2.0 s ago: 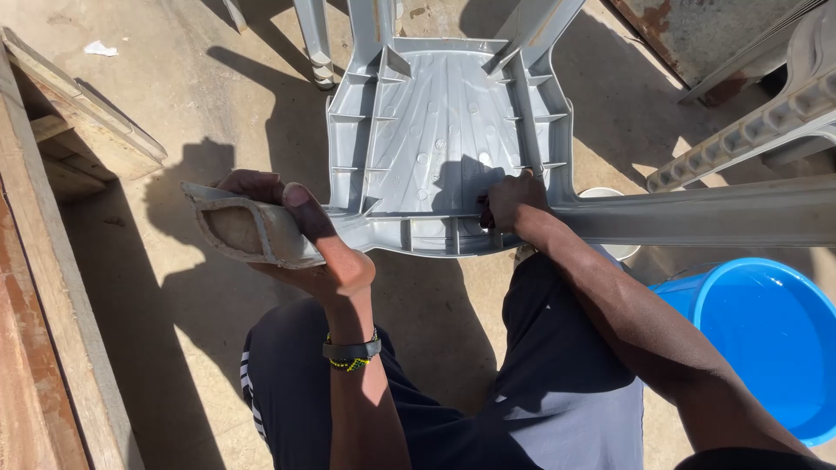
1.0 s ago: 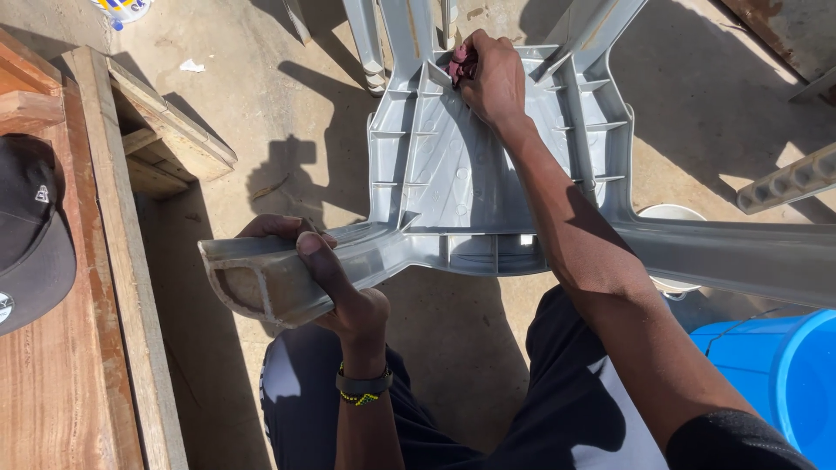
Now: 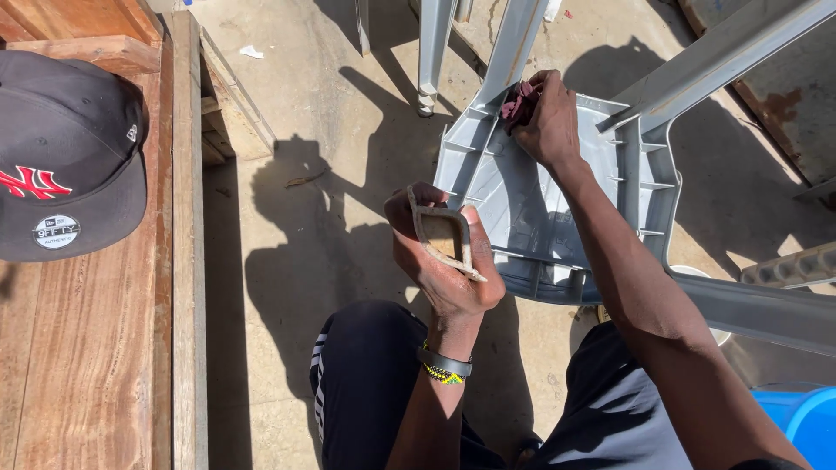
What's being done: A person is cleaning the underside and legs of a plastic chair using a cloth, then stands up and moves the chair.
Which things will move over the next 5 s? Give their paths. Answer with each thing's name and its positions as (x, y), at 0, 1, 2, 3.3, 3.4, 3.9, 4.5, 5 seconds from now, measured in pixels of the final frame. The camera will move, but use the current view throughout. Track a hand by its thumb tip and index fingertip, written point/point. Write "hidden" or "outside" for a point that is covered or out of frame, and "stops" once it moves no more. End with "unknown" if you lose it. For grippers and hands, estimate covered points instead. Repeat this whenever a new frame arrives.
grey plastic chair: (549, 185) (578, 196) (640, 201) (595, 188) (595, 187) (621, 181) (643, 177) (628, 190)
maroon cloth: (519, 106) (513, 114) (516, 117) (504, 109) (508, 118) (584, 136) (557, 114) (556, 130)
left hand: (471, 214)/(441, 201) (485, 229)/(412, 204) (477, 215)/(457, 220) (457, 196)/(437, 201) (436, 199)/(420, 199) (454, 195)/(423, 196) (520, 207)/(481, 205) (511, 230)/(474, 219)
right hand: (519, 125)/(536, 88) (513, 119)/(518, 120) (507, 140)/(506, 122) (489, 135)/(501, 117) (496, 141)/(505, 125) (581, 147)/(594, 139) (563, 129)/(568, 106) (575, 136)/(586, 125)

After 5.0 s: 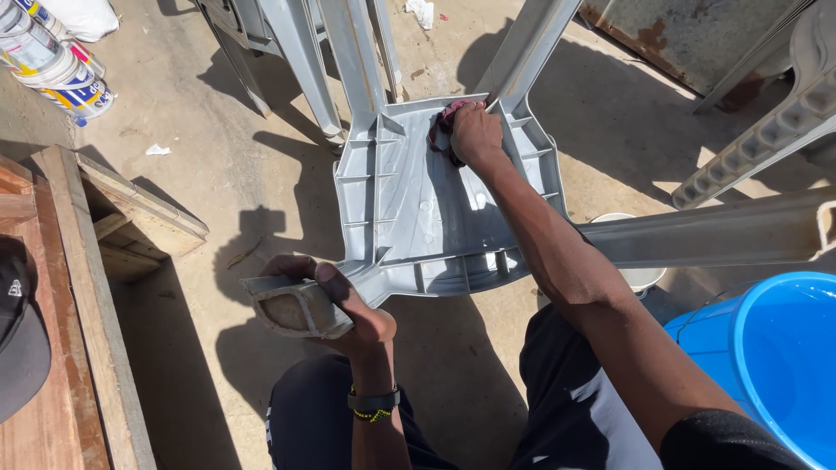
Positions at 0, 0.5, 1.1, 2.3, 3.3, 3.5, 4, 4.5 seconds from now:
grey plastic chair: (441, 185) (432, 175) (434, 179) (386, 217) (325, 203) (326, 199) (345, 192) (372, 188)
maroon cloth: (447, 125) (435, 121) (436, 116) (496, 130) (480, 215) (487, 221) (487, 208) (458, 250)
left hand: (342, 261)/(317, 259) (312, 264)/(250, 268) (331, 248)/(318, 247) (300, 252)/(277, 246) (298, 302)/(249, 208) (288, 255)/(245, 220) (260, 230)/(183, 258) (263, 227)/(182, 242)
right hand: (465, 125)/(471, 112) (447, 109)/(452, 110) (457, 108)/(439, 102) (512, 115)/(518, 109) (487, 222)/(481, 197) (506, 225)/(507, 210) (515, 208)/(512, 197) (476, 258)/(474, 239)

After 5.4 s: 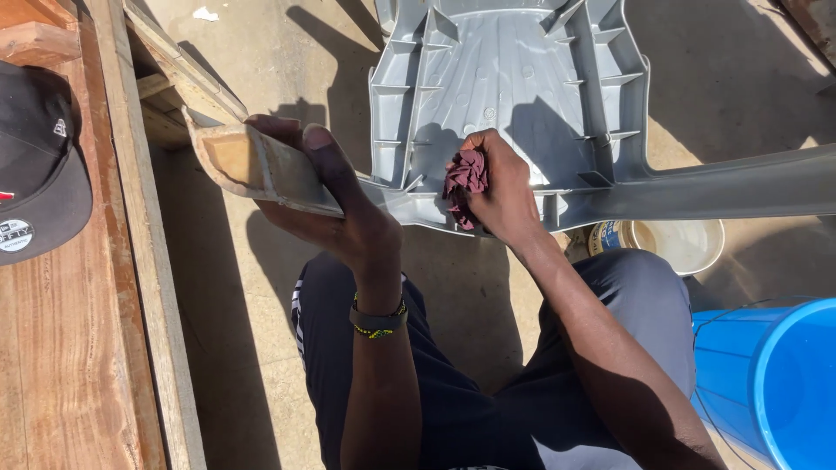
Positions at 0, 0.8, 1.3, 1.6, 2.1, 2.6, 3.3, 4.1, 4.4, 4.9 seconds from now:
grey plastic chair: (503, 104) (523, 119) (507, 116) (497, 124) (474, 124) (492, 128) (529, 122) (507, 112) (495, 110) (474, 102)
maroon cloth: (465, 180) (419, 200) (424, 200) (443, 201) (480, 203) (440, 249) (436, 221) (442, 217) (509, 183) (465, 194)
left hand: (318, 135)/(274, 124) (354, 144)/(323, 134) (359, 137)/(304, 124) (386, 134)/(335, 126) (338, 141)/(263, 144) (375, 145)/(345, 143) (371, 146)/(306, 147) (340, 134)/(293, 113) (338, 123)/(315, 116) (326, 124)/(262, 117)
right hand: (474, 182)/(469, 158) (429, 216)/(433, 223) (441, 237)/(435, 213) (447, 217)/(430, 208) (475, 222)/(464, 210) (424, 236)/(434, 234) (437, 250)/(447, 238) (453, 213)/(445, 187) (502, 196)/(494, 179) (457, 216)/(447, 207)

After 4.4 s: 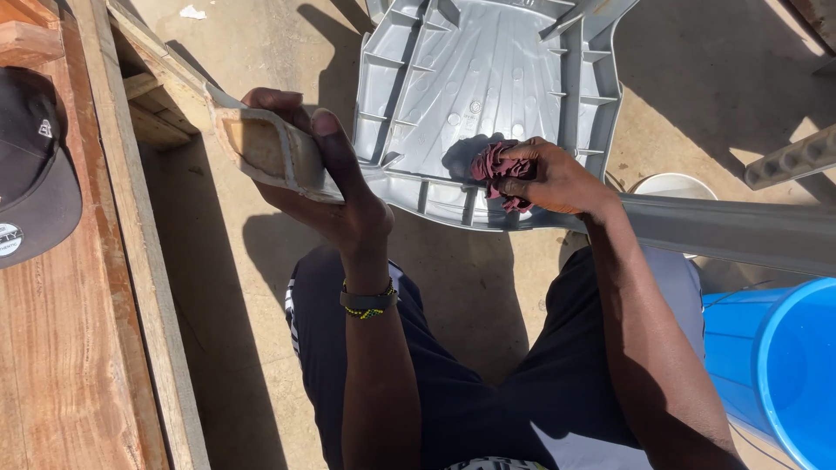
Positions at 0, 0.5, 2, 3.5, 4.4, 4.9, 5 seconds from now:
grey plastic chair: (483, 94) (462, 88) (457, 75) (427, 81) (408, 65) (436, 107) (439, 103)
maroon cloth: (504, 172) (461, 186) (442, 204) (507, 210) (487, 164) (665, 143) (642, 152)
left hand: (321, 113)/(297, 106) (311, 116)/(245, 111) (306, 83)/(213, 53) (303, 83)/(209, 65) (271, 85)/(180, 82) (352, 121)/(242, 58) (348, 117)/(237, 59)
right hand: (498, 187)/(488, 170) (453, 209)/(443, 200) (430, 220)/(442, 197) (491, 227)/(533, 229) (463, 216)/(498, 190) (737, 85)/(672, 126) (685, 105)/(624, 125)

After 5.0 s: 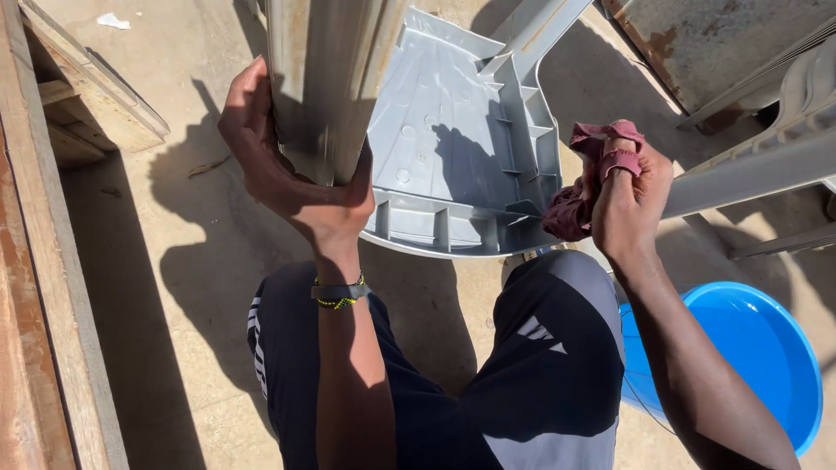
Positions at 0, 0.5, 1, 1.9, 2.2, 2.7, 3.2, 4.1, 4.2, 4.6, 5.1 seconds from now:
grey plastic chair: (438, 131) (388, 118) (437, 147) (435, 159) (437, 162) (434, 160) (440, 158) (447, 141) (440, 138) (432, 134) (429, 151)
maroon cloth: (588, 180) (501, 212) (507, 284) (353, 68) (282, 94) (277, 77) (248, 141) (259, 140) (326, 128) (298, 133) (256, 140)
left hand: (349, 139)/(249, 77) (294, 121)/(178, 99) (327, 146)/(196, 93) (281, 148)/(157, 94) (287, 149)/(163, 90) (276, 157)/(151, 97) (252, 152)/(148, 114) (253, 151)/(157, 123) (241, 152)/(144, 126) (230, 157)/(133, 134) (239, 153)/(139, 129)
right hand: (619, 145)/(573, 159) (496, 237)/(506, 217) (531, 285)/(518, 285) (380, 85)/(383, 63) (275, 120)/(307, 107) (295, 108)/(316, 116) (280, 161)/(280, 135) (268, 154)/(274, 168) (253, 160)/(256, 166) (255, 182)/(247, 186) (266, 136)/(272, 132)

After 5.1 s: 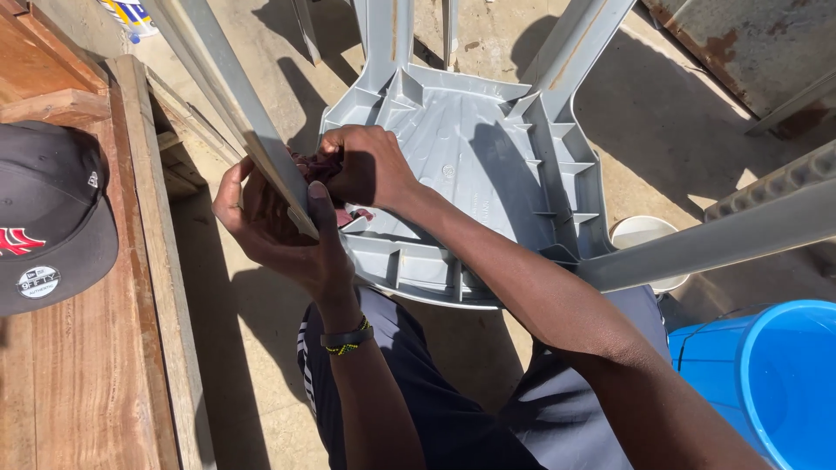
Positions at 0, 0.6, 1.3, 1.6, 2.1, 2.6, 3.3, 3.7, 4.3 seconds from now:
grey plastic chair: (460, 172) (469, 172) (468, 168) (476, 167) (471, 174) (466, 172) (466, 179) stops
maroon cloth: (320, 170) (356, 95) (762, 417) (707, 162) (580, 170) (674, 134) (574, 153) (589, 158) (629, 41)
left hand: (311, 181)/(244, 167) (328, 188)/(254, 171) (335, 176)/(277, 164) (347, 177)/(288, 163) (336, 180)/(278, 165) (338, 182)/(278, 168) (338, 186)/(278, 172) (335, 188)/(277, 172) (339, 197)/(287, 177)
right hand: (328, 166)/(333, 162) (364, 94)/(366, 83) (753, 392)/(719, 390) (686, 189)/(705, 164) (585, 173)/(594, 156) (655, 140)/(664, 132) (584, 165)/(579, 149) (611, 157)/(582, 143) (626, 63)/(634, 28)

